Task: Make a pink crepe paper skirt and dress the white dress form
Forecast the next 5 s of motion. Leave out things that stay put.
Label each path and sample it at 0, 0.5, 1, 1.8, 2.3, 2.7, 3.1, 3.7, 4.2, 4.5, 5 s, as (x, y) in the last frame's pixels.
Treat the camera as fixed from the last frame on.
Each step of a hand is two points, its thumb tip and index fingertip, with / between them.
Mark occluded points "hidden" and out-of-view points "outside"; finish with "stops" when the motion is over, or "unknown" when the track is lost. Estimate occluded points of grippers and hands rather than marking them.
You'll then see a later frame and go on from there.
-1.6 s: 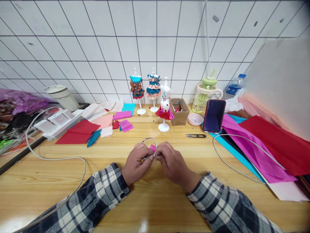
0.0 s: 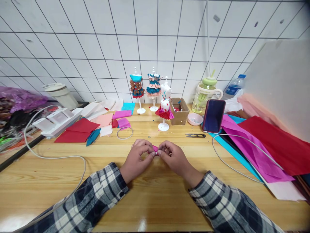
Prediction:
left hand: (156, 153)/(155, 156) (155, 150)/(159, 149) (156, 152)/(160, 152) (155, 152)/(159, 152) (155, 152)/(157, 155) (156, 153)/(157, 156) (155, 154)/(155, 158) (154, 152)/(155, 156) (154, 153)/(155, 157) (155, 154)/(156, 157) (153, 152)/(153, 157)
right hand: (158, 152)/(159, 149) (160, 150)/(158, 149) (161, 152)/(161, 154) (159, 153)/(158, 152) (158, 154)/(158, 153) (158, 155)/(161, 159) (159, 155)/(156, 152) (159, 154)/(156, 152) (159, 155)/(157, 154) (160, 155)/(161, 157) (159, 155)/(155, 152)

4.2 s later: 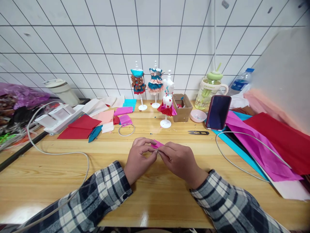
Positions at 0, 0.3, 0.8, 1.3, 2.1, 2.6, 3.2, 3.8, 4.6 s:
right hand: (161, 152)/(159, 151) (162, 153)/(163, 154) (161, 152)/(158, 149) (161, 151)/(159, 153) (159, 153)/(156, 152) (161, 153)/(158, 153) (180, 126)/(184, 127) (184, 101)/(183, 101) (159, 148)/(158, 146)

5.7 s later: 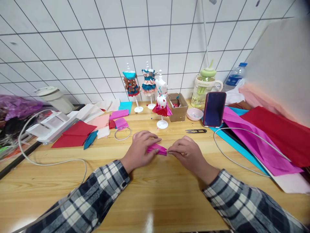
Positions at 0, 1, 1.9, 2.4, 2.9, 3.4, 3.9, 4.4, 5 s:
pleated pink crepe paper piece: (157, 150) (159, 153) (163, 152) (163, 152) (161, 152) (158, 155) (162, 138) (158, 137) (155, 133)
left hand: (157, 149)/(161, 141) (160, 152)/(163, 152) (159, 154)/(166, 154) (158, 154)/(164, 153) (158, 152)/(162, 151) (157, 152)/(159, 155) (159, 139)/(160, 135) (154, 132)/(155, 135) (148, 129)/(151, 128)
right hand: (170, 151)/(167, 152) (167, 153)/(166, 156) (175, 151)/(169, 148) (172, 154)/(163, 151) (171, 157)/(164, 156) (161, 157)/(158, 149) (163, 140)/(163, 139) (163, 136)/(161, 127) (158, 135)/(158, 133)

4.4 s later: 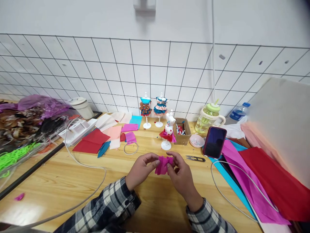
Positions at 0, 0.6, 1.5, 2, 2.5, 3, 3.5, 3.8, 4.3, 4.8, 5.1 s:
pleated pink crepe paper piece: (164, 165) (162, 161) (171, 138) (169, 149) (166, 153) (166, 153) (171, 157) (166, 158) (168, 156) (167, 156) (169, 158)
white dress form with red skirt: (169, 129) (169, 129) (169, 128) (165, 140) (162, 145) (162, 147) (161, 149) (162, 149) (163, 147) (160, 146) (159, 150)
left hand: (161, 161)/(161, 161) (157, 158)/(159, 156) (166, 127)/(169, 116) (170, 131)/(171, 128) (162, 132)/(169, 134) (168, 146)/(170, 135) (162, 138)/(166, 133) (166, 144)/(168, 135) (167, 150)/(168, 136) (164, 151)/(163, 140) (162, 157)/(162, 145)
right hand: (167, 165)/(167, 155) (164, 164)/(164, 160) (173, 133)/(174, 131) (171, 138)/(172, 138) (166, 142)/(167, 142) (167, 142)/(167, 141) (170, 144)/(170, 144) (164, 148)/(164, 148) (166, 147)/(167, 144) (170, 147)/(170, 147) (169, 151)/(167, 150)

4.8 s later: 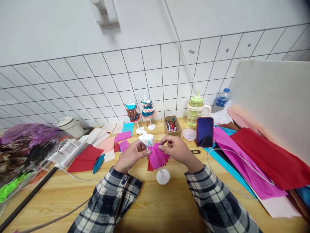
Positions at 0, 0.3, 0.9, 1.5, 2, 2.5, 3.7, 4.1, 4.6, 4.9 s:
pleated pink crepe paper piece: (158, 156) (159, 158) (160, 165) (158, 167) (150, 156) (156, 166) (140, 146) (137, 140) (146, 142) (151, 146)
white dress form with red skirt: (151, 148) (150, 152) (149, 159) (147, 161) (138, 158) (146, 173) hidden (126, 138) (143, 152) (145, 156)
left hand: (153, 152)/(153, 141) (151, 158)/(151, 147) (150, 166)/(150, 153) (149, 167)/(152, 157) (137, 158)/(138, 153) (146, 175)/(147, 171) unknown
right hand: (159, 147)/(159, 146) (158, 151)/(157, 151) (154, 155)/(155, 154) (153, 158)/(155, 156) (159, 152)/(159, 151) (159, 154)/(159, 154) (159, 148)/(157, 145) (167, 140)/(164, 134) (161, 156)/(157, 144) (155, 162)/(150, 154)

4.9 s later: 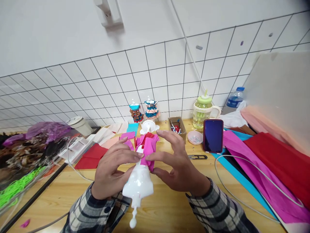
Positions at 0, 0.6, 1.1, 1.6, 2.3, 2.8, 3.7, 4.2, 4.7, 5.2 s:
pleated pink crepe paper piece: (149, 150) (148, 149) (150, 156) (150, 156) (152, 156) (161, 174) (137, 163) (135, 143) (131, 144) (139, 142)
white dress form with red skirt: (142, 162) (148, 157) (154, 165) (154, 164) (156, 153) (159, 166) (131, 154) (140, 137) (139, 139) (143, 136)
left hand: (138, 166)/(138, 162) (145, 159)/(146, 159) (151, 169)/(154, 167) (152, 169)/(157, 164) (159, 158)/(161, 149) (164, 164)/(162, 155) (130, 147)/(133, 144) (128, 138)/(130, 135) (130, 139)/(130, 138) (139, 143)/(138, 147)
right hand: (153, 169)/(147, 160) (172, 159)/(168, 149) (179, 172)/(174, 165) (180, 172)/(176, 166) (161, 158)/(162, 146) (162, 156)/(161, 140) (156, 183)/(146, 187) (153, 165)/(150, 168) (151, 167)/(153, 171) (151, 166)/(151, 170)

